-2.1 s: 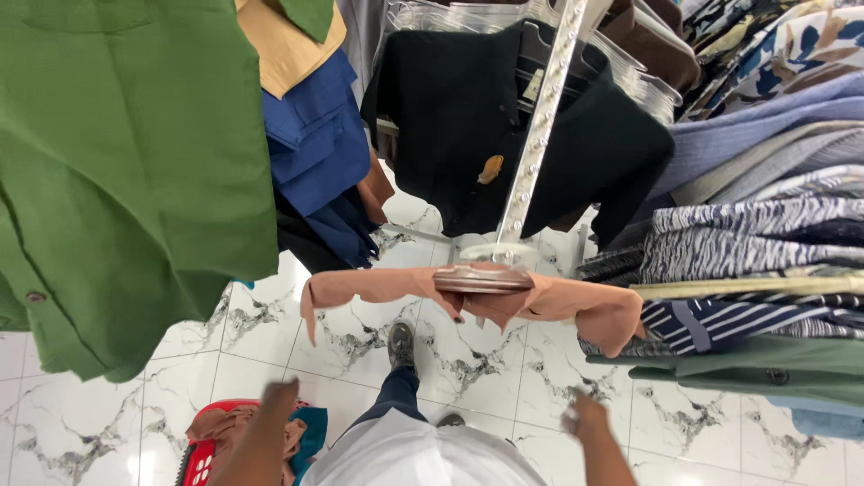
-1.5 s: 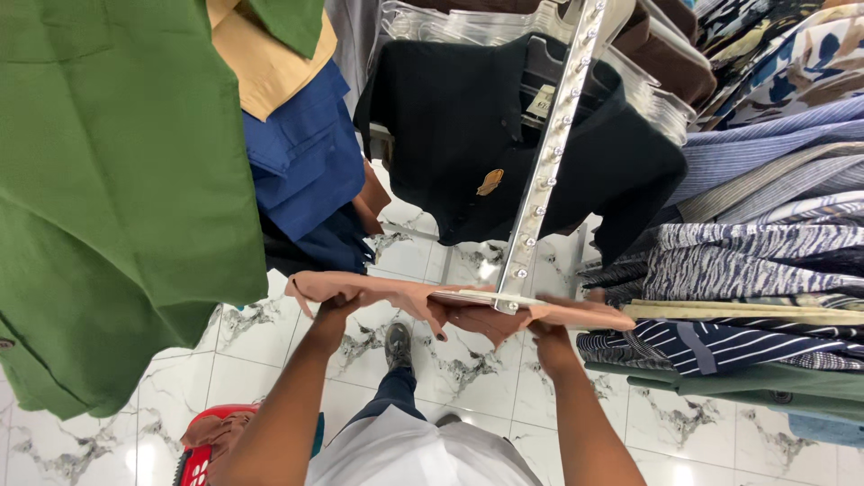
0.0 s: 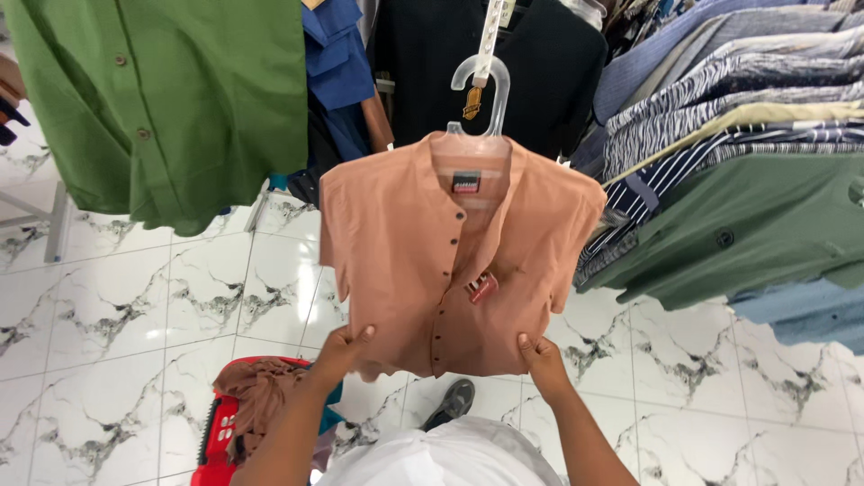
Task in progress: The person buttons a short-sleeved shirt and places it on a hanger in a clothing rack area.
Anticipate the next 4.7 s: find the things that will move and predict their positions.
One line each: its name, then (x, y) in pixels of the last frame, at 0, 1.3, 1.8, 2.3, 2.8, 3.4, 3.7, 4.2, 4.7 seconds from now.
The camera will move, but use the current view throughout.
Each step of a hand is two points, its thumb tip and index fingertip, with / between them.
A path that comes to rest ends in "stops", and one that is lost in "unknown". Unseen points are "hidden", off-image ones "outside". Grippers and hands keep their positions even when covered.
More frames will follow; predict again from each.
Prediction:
peach short-sleeved button shirt: (452, 257) (433, 293) (426, 298) (429, 290) (429, 300) (438, 305) (433, 282) (415, 229) (390, 238)
left hand: (378, 327)/(376, 336) (289, 418)/(299, 424) (293, 446)/(282, 470) (270, 442)/(283, 435) (265, 432)/(280, 432) (275, 461)/(287, 458) (296, 460)/(285, 484) (248, 448)/(253, 445) (199, 460)/(213, 456)
right hand: (520, 333)/(517, 342) (492, 451)/(485, 453) (473, 478)/(465, 476) (503, 475)/(495, 468) (505, 469)/(491, 460) (509, 473)/(500, 484) (511, 411)/(531, 396) outside (310, 315)/(302, 292)

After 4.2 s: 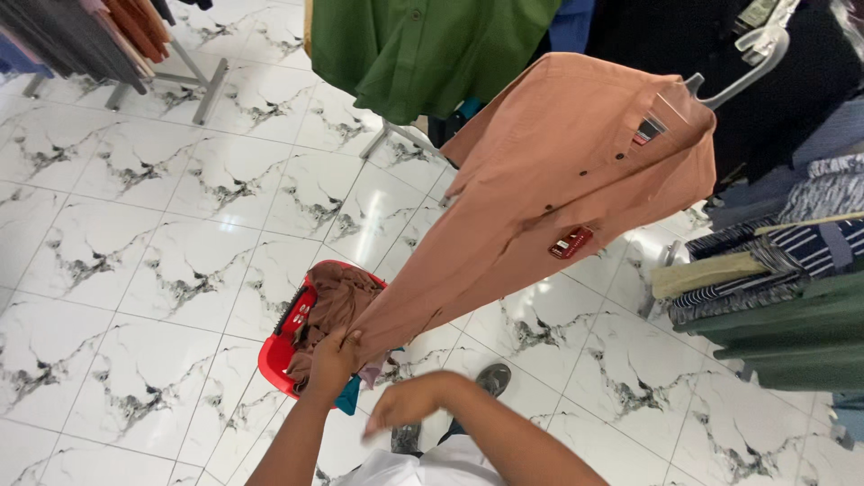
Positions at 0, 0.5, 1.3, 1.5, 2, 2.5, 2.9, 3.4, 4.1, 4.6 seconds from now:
peach short-sleeved button shirt: (547, 203) (534, 198) (532, 204) (529, 201) (527, 211) (525, 254) (604, 286) (596, 266) (596, 286) (587, 271)
left hand: (352, 328)/(351, 329) (333, 315)/(340, 318) (318, 317)/(324, 322) (305, 323)/(309, 313) (279, 320)/(286, 322) (346, 256)/(338, 240) (597, 350)/(604, 316) (550, 439)/(541, 446) (468, 479)/(480, 477) (554, 446)/(536, 434)
right hand: (371, 383)/(372, 385) (476, 230)/(474, 207) (361, 436)/(355, 426) (469, 320)/(463, 323) (468, 326)/(469, 316) (519, 420)/(515, 410) (520, 433)/(519, 454) (577, 449)/(558, 439) (558, 469)/(533, 482) (522, 471)/outside

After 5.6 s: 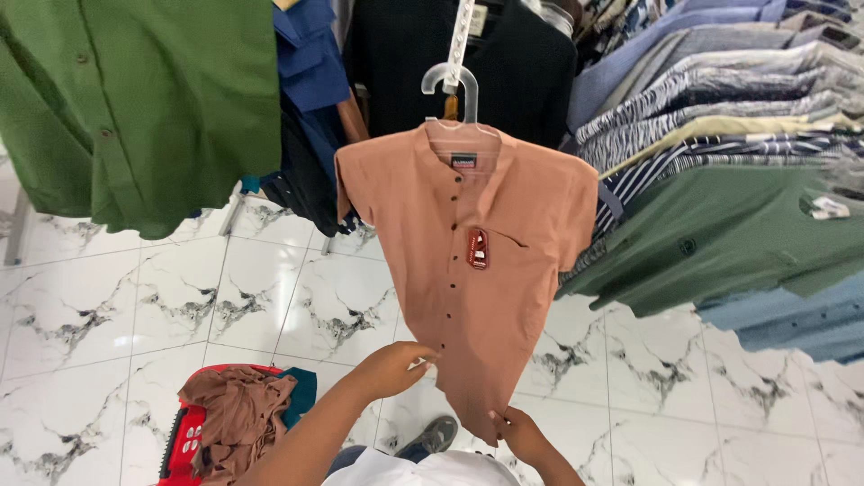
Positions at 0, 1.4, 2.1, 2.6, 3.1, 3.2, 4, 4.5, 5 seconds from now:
peach short-sleeved button shirt: (470, 263) (432, 194) (444, 230) (443, 236) (424, 215) (426, 214) (414, 228) (431, 221) (436, 230)
left hand: (428, 365)/(442, 359) (354, 118)/(367, 124) (297, 221)/(299, 206) (279, 352)/(271, 344) (427, 219)/(414, 222) (431, 213)/(406, 219) (422, 202)/(399, 195) (418, 231)/(412, 239) (443, 266)/(447, 262)
right hand: (491, 405)/(496, 429) (483, 150)/(484, 149) (554, 234)/(559, 233) (584, 340)/(578, 334) (418, 238)/(417, 244) (412, 234)/(411, 239) (425, 239)/(418, 240) (438, 253)/(432, 251) (460, 261)/(456, 266)

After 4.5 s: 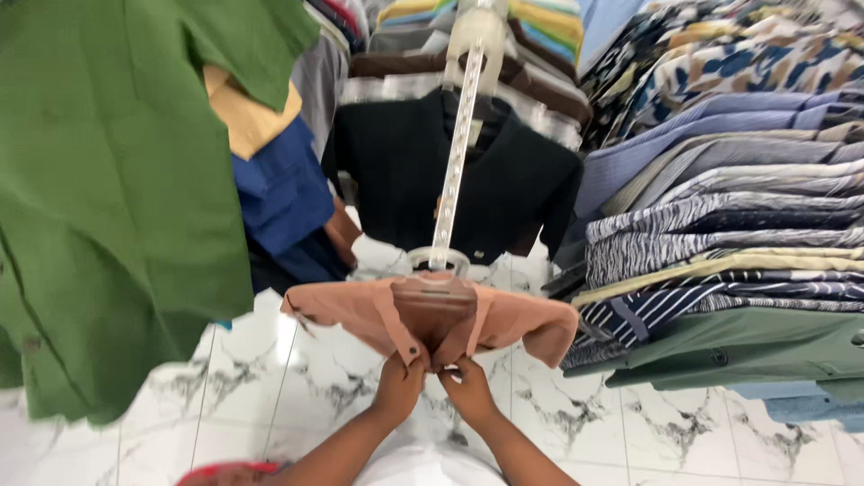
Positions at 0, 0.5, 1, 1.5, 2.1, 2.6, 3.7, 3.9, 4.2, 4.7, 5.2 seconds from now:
left hand: (419, 361)/(412, 375) (449, 403)/(453, 395) (441, 400)/(438, 402) (433, 396)/(433, 396) (431, 395)/(435, 391) (427, 374)/(430, 367) (443, 384)/(446, 384) (455, 400)/(455, 404) (465, 413)/(466, 414) (454, 408)/(459, 414) (439, 396)/(441, 399)
right hand: (442, 374)/(435, 371) (468, 392)/(463, 400) (462, 401)/(459, 415) (451, 393)/(441, 404) (440, 402)/(442, 404) (439, 385)/(438, 385) (449, 385)/(452, 392) (457, 402)/(463, 410) (472, 414)/(475, 421) (462, 406)/(475, 418) (460, 382)/(463, 391)

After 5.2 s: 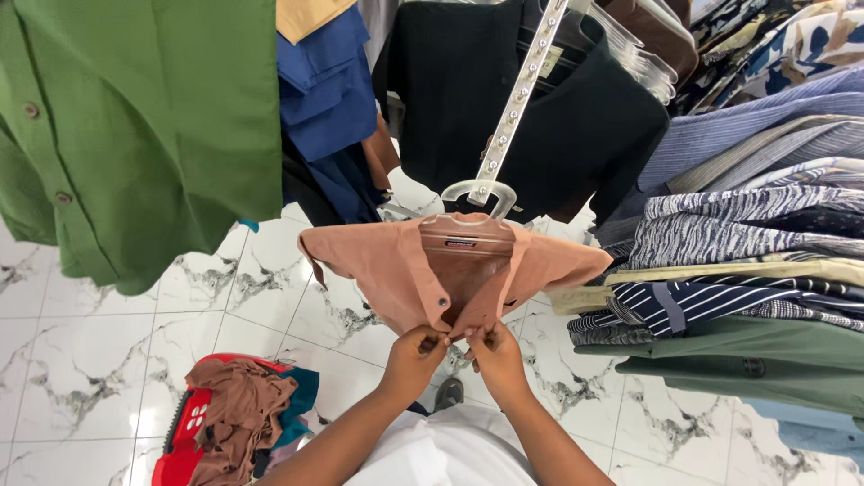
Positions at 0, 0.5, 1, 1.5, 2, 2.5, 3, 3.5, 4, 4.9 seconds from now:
peach short-sleeved button shirt: (452, 277) (452, 286) (458, 293) (463, 297) (460, 289) (460, 296) (459, 297) (456, 280) (454, 266) (449, 259)
left hand: (446, 339)/(447, 343) (448, 350)/(450, 351) (465, 365)/(467, 368) (463, 375)/(464, 378) (459, 368)/(461, 374) (460, 382)/(460, 390) (464, 375)/(464, 381) (456, 356)/(456, 360) (453, 299)/(448, 308) (456, 304)/(450, 321)
right hand: (470, 331)/(471, 340) (468, 325)/(469, 339) (483, 343)/(482, 347) (483, 356)/(481, 360) (476, 351)/(477, 354) (476, 360)/(476, 362) (498, 353)/(502, 360) (492, 332)/(488, 329) (471, 328)/(468, 328) (477, 306)/(466, 307)

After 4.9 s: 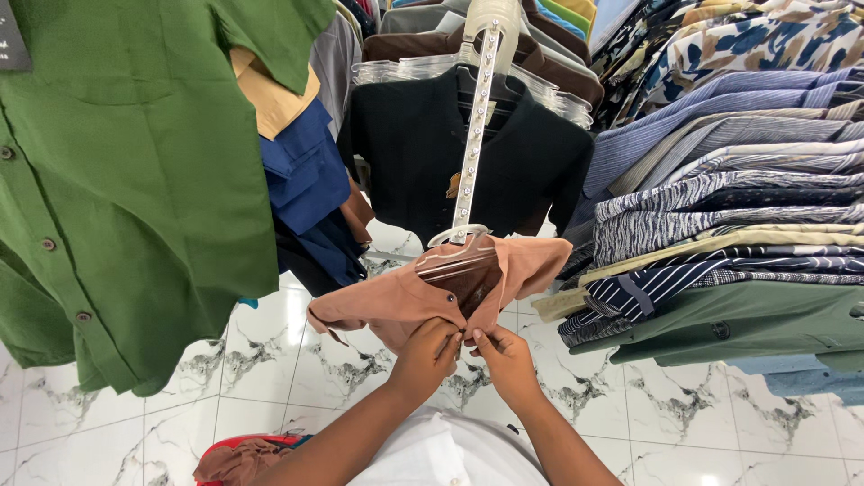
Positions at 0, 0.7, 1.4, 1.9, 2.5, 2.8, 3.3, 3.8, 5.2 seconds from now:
peach short-sleeved button shirt: (443, 294) (447, 298) (442, 296) (456, 298) (467, 313) (470, 311) (471, 312) (459, 308) (471, 311)
left hand: (458, 333)/(456, 350) (456, 342)/(462, 342) (436, 332)/(437, 337) (469, 336)/(466, 349) (485, 345)/(485, 359) (485, 345)/(482, 364) (489, 354)/(485, 363) (462, 344)/(468, 357) (480, 337)/(453, 341)
right hand: (477, 331)/(466, 334) (469, 342)/(465, 340) (449, 336)/(456, 343) (476, 339)/(476, 343) (493, 346)/(496, 352) (494, 346)/(499, 342) (487, 326)/(516, 320) (481, 350)/(479, 350) (495, 349)/(501, 343)

